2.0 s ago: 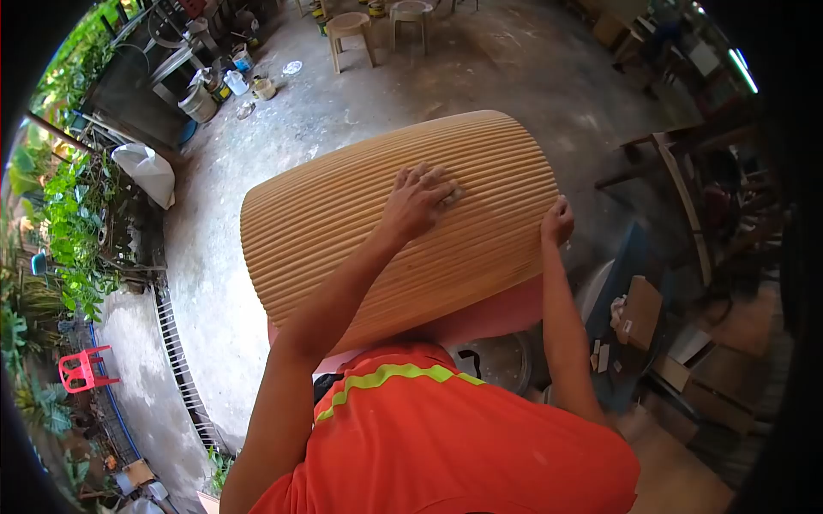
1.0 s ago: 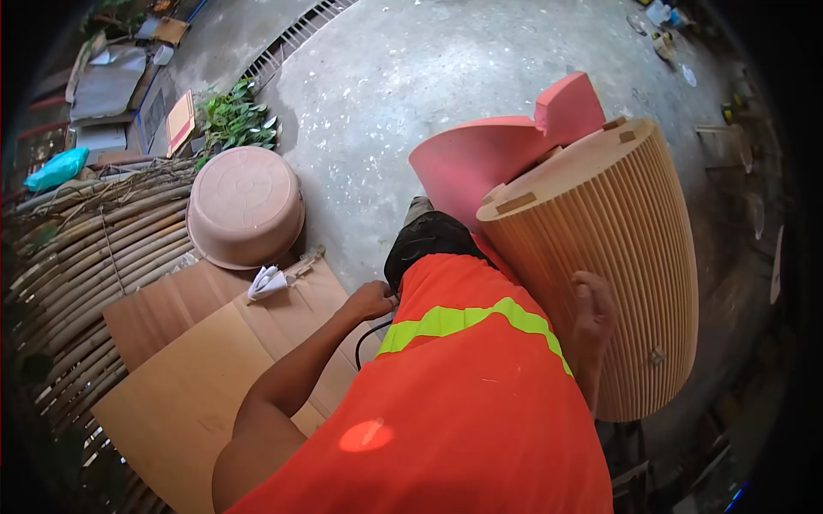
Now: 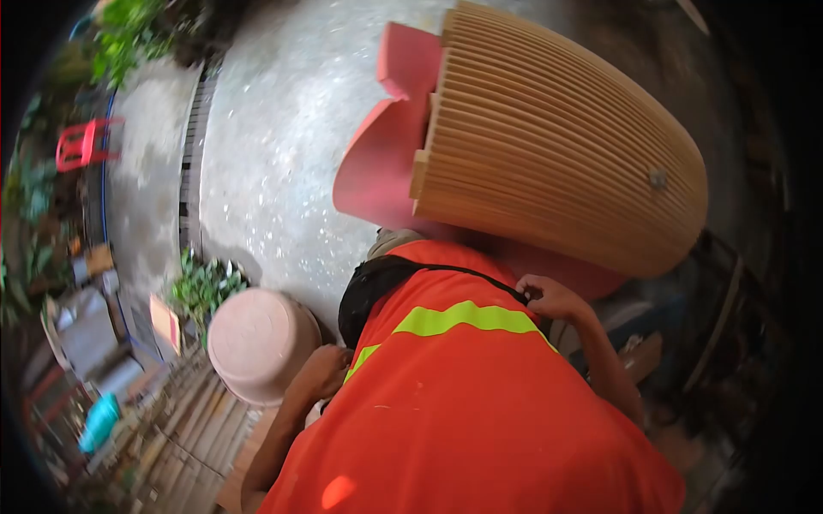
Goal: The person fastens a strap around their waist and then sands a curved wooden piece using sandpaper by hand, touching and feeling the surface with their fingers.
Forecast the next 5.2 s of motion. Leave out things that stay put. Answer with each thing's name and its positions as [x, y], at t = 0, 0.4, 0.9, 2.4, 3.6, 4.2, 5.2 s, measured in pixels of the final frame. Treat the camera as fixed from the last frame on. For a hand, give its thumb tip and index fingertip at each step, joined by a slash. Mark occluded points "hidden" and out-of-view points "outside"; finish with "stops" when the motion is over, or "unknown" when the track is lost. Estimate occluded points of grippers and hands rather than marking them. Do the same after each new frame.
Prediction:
left hand: [361, 368]/[354, 367] [317, 332]/[312, 331] [276, 259]/[271, 261] [481, 357]/[480, 345] [488, 340]/[482, 336] [496, 341]/[500, 338] [504, 336]/[508, 331]
right hand: [527, 307]/[521, 299] [513, 332]/[508, 331] [485, 347]/[477, 333] [509, 363]/[511, 357] [475, 353]/[477, 343] [483, 359]/[489, 347] [489, 353]/[489, 352]

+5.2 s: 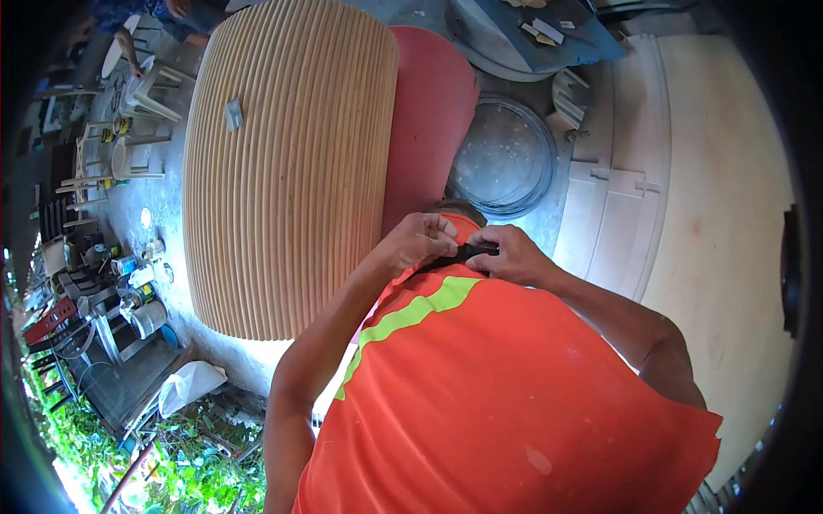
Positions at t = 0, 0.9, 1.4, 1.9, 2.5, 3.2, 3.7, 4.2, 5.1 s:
left hand: [455, 244]/[453, 235] [477, 262]/[473, 244] [494, 267]/[492, 258] [469, 257]/[465, 260] [471, 249]/[464, 258] [468, 252]/[465, 244] [483, 270]/[483, 251] [491, 276]/[484, 268] [459, 262]/[453, 265]
right hand: [472, 265]/[477, 258] [488, 251]/[493, 242] [524, 241]/[524, 236] [484, 253]/[486, 241] [473, 263]/[473, 254] [474, 273]/[473, 252] [495, 265]/[476, 220] [524, 264]/[499, 241] [486, 280]/[488, 269]

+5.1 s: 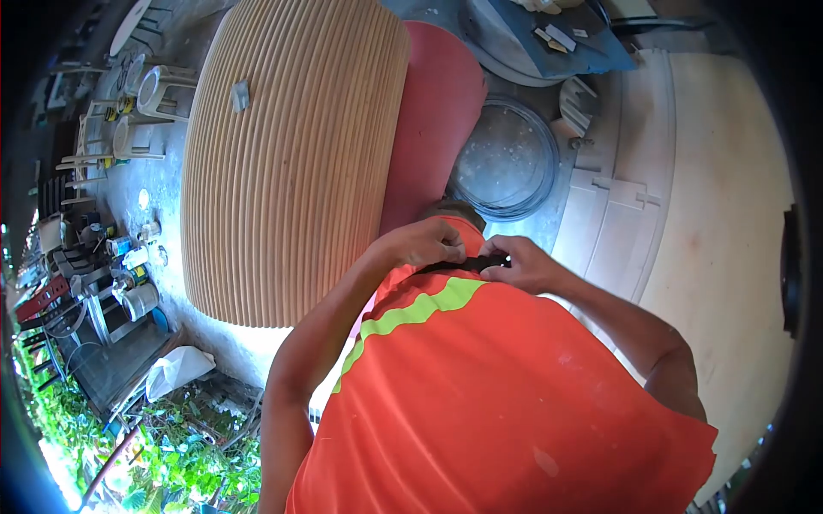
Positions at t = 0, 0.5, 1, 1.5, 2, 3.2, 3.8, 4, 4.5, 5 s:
left hand: [458, 258]/[452, 262] [464, 251]/[454, 260] [473, 267]/[470, 258] [474, 268]/[474, 258] [468, 263]/[467, 257] [465, 251]/[462, 242] [468, 264]/[468, 255] [468, 266]/[469, 260] [483, 268]/[482, 261] [506, 271]/[506, 259]
right hand: [485, 279]/[486, 268] [464, 271]/[462, 254] [489, 270]/[477, 241] [531, 242]/[527, 241] [517, 234]/[515, 234] [462, 274]/[456, 265] [468, 270]/[473, 235] [489, 260]/[480, 225] [530, 249]/[510, 232] [542, 238]/[534, 234]

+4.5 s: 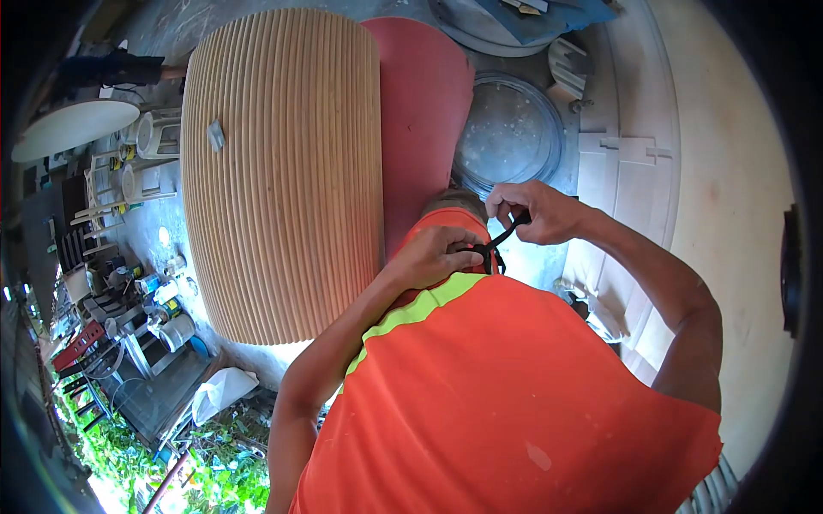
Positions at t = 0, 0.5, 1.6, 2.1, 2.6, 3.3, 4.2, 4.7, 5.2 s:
left hand: [479, 258]/[479, 251] [502, 259]/[504, 245] [410, 387]/[411, 388] [440, 406]/[443, 404] [369, 378]/[355, 366] [451, 261]/[451, 254] [434, 240]/[438, 239] [412, 235]/[382, 202] [422, 261]/[429, 247]
right hand: [524, 231]/[499, 217] [536, 217]/[525, 215] [508, 281]/[506, 258] [485, 258]/[483, 243] [446, 267]/[435, 241] [434, 218]/[409, 186] [468, 272]/[469, 251] [457, 263]/[457, 248] [450, 259]/[446, 247]

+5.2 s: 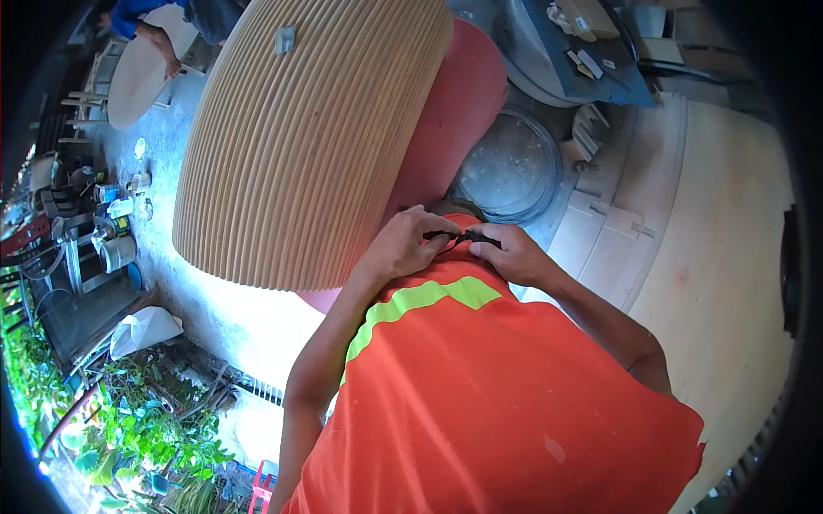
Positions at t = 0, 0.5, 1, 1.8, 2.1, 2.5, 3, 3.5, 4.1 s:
left hand: [446, 241]/[456, 231] [452, 241]/[454, 236] [463, 248]/[460, 254] [465, 250]/[463, 256] [457, 252]/[455, 259] [463, 245]/[461, 258] [468, 249]/[464, 259] [470, 245]/[467, 254] [463, 252]/[459, 256]
right hand: [473, 248]/[467, 238] [471, 258]/[470, 240] [474, 269]/[478, 241] [484, 267]/[483, 256] [476, 266]/[487, 260] [476, 271]/[479, 256] [483, 268]/[481, 255] [488, 265]/[488, 255] [485, 252]/[485, 257]

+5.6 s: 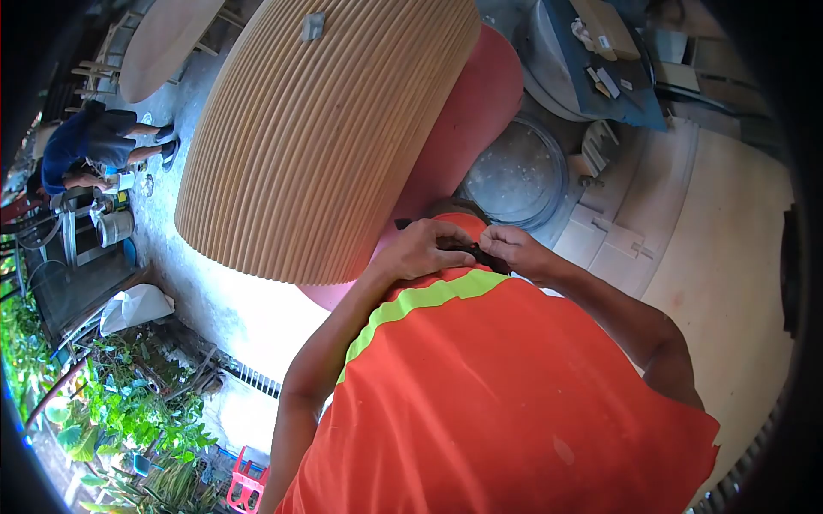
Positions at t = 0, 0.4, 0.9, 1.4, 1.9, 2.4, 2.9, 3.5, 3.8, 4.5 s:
left hand: [470, 262]/[467, 247] [475, 263]/[479, 253] [447, 244]/[440, 246] [471, 256]/[469, 244] [484, 263]/[481, 258] [482, 258]/[473, 257] [477, 274]/[471, 269] [469, 279]/[476, 262] [471, 280]/[472, 268] [468, 271]/[470, 256]
right hand: [479, 239]/[479, 254] [520, 283]/[507, 274] [524, 253]/[525, 249] [510, 240]/[510, 235] [516, 233]/[507, 232] [516, 243]/[510, 237] [498, 282]/[502, 284] [483, 261]/[480, 264] [495, 267]/[487, 256] [488, 281]/[489, 277]

